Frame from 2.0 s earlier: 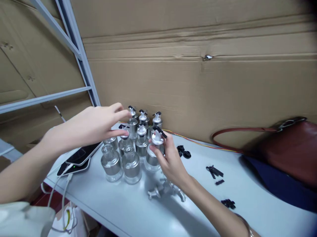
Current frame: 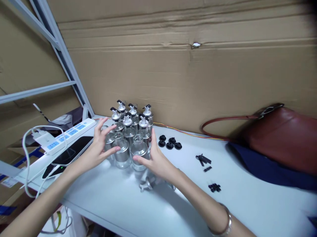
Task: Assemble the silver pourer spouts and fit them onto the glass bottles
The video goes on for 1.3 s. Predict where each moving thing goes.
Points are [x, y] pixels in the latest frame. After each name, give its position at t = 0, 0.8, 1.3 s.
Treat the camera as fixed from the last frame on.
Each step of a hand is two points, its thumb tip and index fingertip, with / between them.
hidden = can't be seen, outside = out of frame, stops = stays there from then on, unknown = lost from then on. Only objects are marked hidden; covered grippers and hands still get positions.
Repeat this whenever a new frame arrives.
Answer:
silver pourer spout: hidden [159, 195] [196, 204]
left hand: [119, 145]/[117, 126] [155, 199]/[166, 194] [195, 207]/[201, 202]
right hand: [132, 157]/[154, 127] [200, 220]/[195, 206] [198, 207]/[189, 212]

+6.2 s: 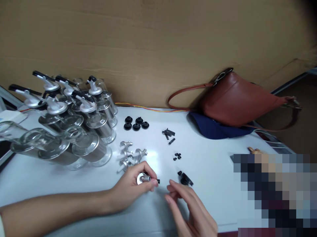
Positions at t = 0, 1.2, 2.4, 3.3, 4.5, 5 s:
silver pourer spout: [144, 179] [152, 178] [159, 177] [165, 178] [171, 181] [175, 178]
black ribbed stopper: [145, 125] [145, 125] [145, 125] [145, 125] hidden [159, 178]
small black spout tip: [158, 181] [160, 175] [164, 165] [171, 166] [176, 168] [175, 170]
left hand: [157, 180]/[153, 182] [154, 175]/[153, 179] [159, 182]/[160, 167] [155, 166]/[155, 168] [151, 125]/[150, 126] [149, 179]/[147, 183]
right hand: [168, 194]/[164, 184] [163, 180]/[160, 178] [162, 182]/[163, 180] [161, 188]/[162, 176] [169, 190]/[167, 174] [176, 187]/[178, 172]

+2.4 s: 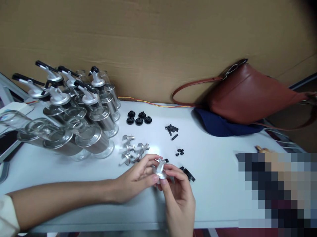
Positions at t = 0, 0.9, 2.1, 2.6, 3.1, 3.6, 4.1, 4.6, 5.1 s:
silver pourer spout: [160, 172] [167, 173] [172, 176] [176, 174] [171, 171] [164, 172] [166, 176] stops
black ribbed stopper: [148, 120] [148, 120] hidden [160, 173] [154, 177] [154, 175] [157, 177] [157, 179] [157, 180]
small black spout tip: [166, 161] [173, 161] [178, 164] [178, 166] [177, 168] [176, 169] [174, 172] stops
left hand: [160, 177]/[162, 162] [157, 161]/[157, 162] [154, 120]/[152, 121] [150, 173]/[149, 177] [152, 170]/[144, 179] [151, 170]/[145, 179] [153, 177]/[147, 184] [154, 180]/[148, 186] [154, 184]/[146, 186]
right hand: [163, 176]/[164, 175] [162, 183]/[164, 171] [170, 185]/[169, 170] [177, 182]/[180, 168] [165, 189]/[174, 169] [156, 190]/[164, 173] [157, 188]/[166, 180] stops

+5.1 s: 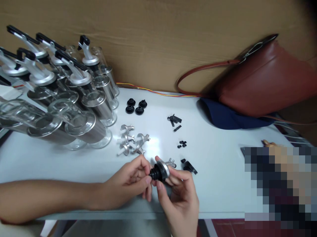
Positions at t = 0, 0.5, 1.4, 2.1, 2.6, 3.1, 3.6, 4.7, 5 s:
silver pourer spout: [164, 170] [165, 171] [160, 170] [158, 171] [158, 170] [156, 172] [154, 176] [161, 170] [155, 170]
black ribbed stopper: [157, 173] [159, 178] [159, 179] [157, 181] [156, 179] [155, 181] [153, 184] [159, 180] [155, 180]
small black spout tip: [175, 165] hidden hidden hidden hidden hidden hidden [157, 154] [150, 153]
left hand: [154, 177]/[145, 179] [156, 186]/[160, 166] [155, 188]/[156, 172] [155, 192]/[150, 177] [154, 184]/[149, 176] [153, 190]/[148, 178] [150, 198]/[145, 181] [154, 189]/[163, 170] [154, 189]/[160, 169]
right hand: [157, 181]/[166, 173] [159, 185]/[169, 172] [156, 184]/[159, 171] [157, 187]/[158, 175] [156, 187]/[158, 179] [156, 186]/[156, 173] [155, 190]/[156, 183] [157, 181]/[158, 171] [156, 182]/[153, 164]

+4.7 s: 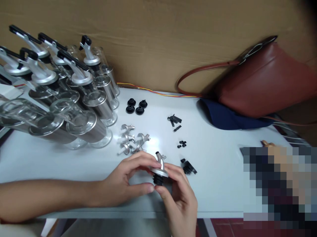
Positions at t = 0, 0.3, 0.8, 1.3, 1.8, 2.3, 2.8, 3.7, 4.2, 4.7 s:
silver pourer spout: [160, 170] [155, 170] [156, 167] [155, 167] [154, 170] [154, 168] [155, 170] [157, 179] [156, 173] [154, 175]
black ribbed stopper: [158, 179] [155, 179] [154, 177] [152, 175] [148, 175] [148, 172] [150, 175] [150, 182] [150, 177] [148, 180]
black plastic lever: [177, 128] [177, 128] [177, 128] [177, 128] [176, 130] [163, 174] [167, 164] [166, 171] [165, 164] [164, 165]
small black spout tip: [158, 153] [151, 153] [152, 152] [153, 150] [156, 154] [157, 152] [159, 155] [164, 166] [161, 158] [160, 161]
left hand: [154, 188]/[163, 169] [154, 188]/[160, 168] [156, 185]/[164, 169] [152, 179]/[160, 170] [153, 181]/[158, 176] [153, 179]/[158, 171] [154, 182]/[159, 175] [156, 191]/[166, 159] [156, 188]/[160, 163] [155, 190]/[163, 157]
right hand: [157, 180]/[158, 170] [156, 181]/[153, 164] [158, 184]/[151, 198] [171, 171]/[167, 182] [178, 131]/[175, 132] [168, 169]/[162, 177] [166, 167]/[164, 160] [171, 171]/[163, 163] [157, 179]/[164, 156] [164, 174]/[162, 161]

